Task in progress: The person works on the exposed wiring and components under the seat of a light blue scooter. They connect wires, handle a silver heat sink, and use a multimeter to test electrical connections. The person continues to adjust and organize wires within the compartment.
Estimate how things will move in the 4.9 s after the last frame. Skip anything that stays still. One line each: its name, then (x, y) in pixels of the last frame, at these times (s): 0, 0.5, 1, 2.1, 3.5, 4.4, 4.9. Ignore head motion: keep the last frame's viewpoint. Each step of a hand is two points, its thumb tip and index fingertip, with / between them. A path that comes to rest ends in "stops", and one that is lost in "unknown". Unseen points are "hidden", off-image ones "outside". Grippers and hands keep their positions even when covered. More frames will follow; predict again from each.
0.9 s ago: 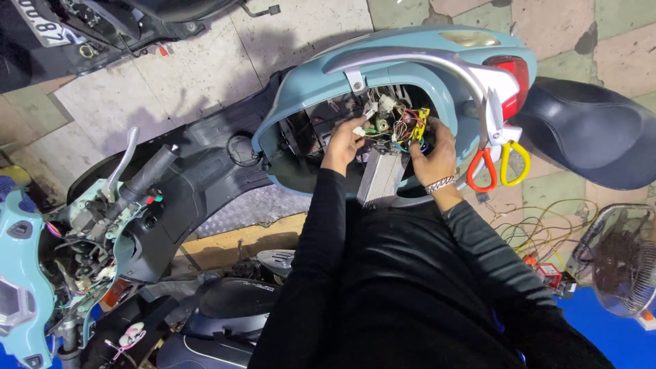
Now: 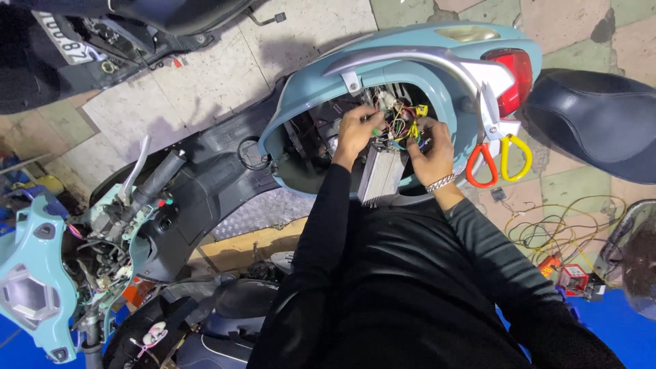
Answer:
left hand: (387, 113)/(381, 112) (384, 124)/(379, 114) (387, 98)/(386, 109) (366, 97)/(364, 105) (367, 106)/(368, 110) (392, 98)/(379, 106) (381, 99)/(377, 106)
right hand: (410, 139)/(421, 125) (407, 143)/(404, 131) (403, 138)/(400, 117) (413, 144)/(420, 120) (404, 144)/(385, 127) (403, 147)/(383, 123) (400, 145)/(391, 115)

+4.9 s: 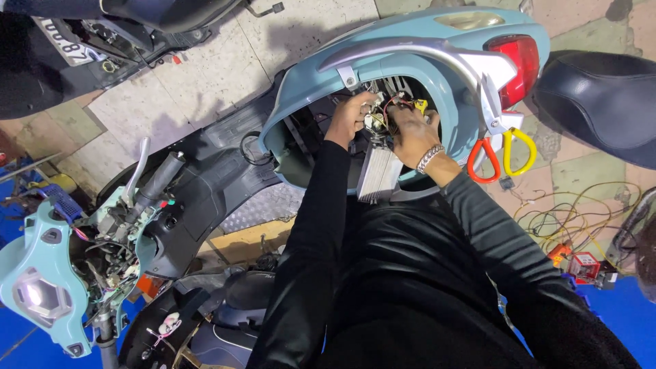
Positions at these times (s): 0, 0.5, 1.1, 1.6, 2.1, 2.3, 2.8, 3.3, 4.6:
bundle of colored wires with white connectors: (381, 114) (381, 111) (377, 107) (371, 107) (375, 110) (378, 110) (377, 110) (388, 101) (388, 103)
silver finned controller box: (379, 172) (379, 172) (379, 172) (379, 172) (379, 172) (379, 172) (379, 172) (379, 172) (390, 156)
left hand: (378, 92)/(374, 99) (376, 95)/(374, 102) (380, 99)/(371, 103) (381, 100)/(372, 95) (374, 100)/(368, 96) (372, 100)/(362, 97) (356, 95)/(360, 102) (396, 115)/(389, 107) (408, 157)/(370, 120)
right hand: (399, 138)/(390, 108) (397, 135)/(389, 107) (383, 132)/(369, 120) (378, 115)/(378, 98) (384, 114)/(383, 91) (391, 128)/(388, 113) (398, 134)/(391, 114) (427, 134)/(426, 131) (429, 150)/(431, 129)

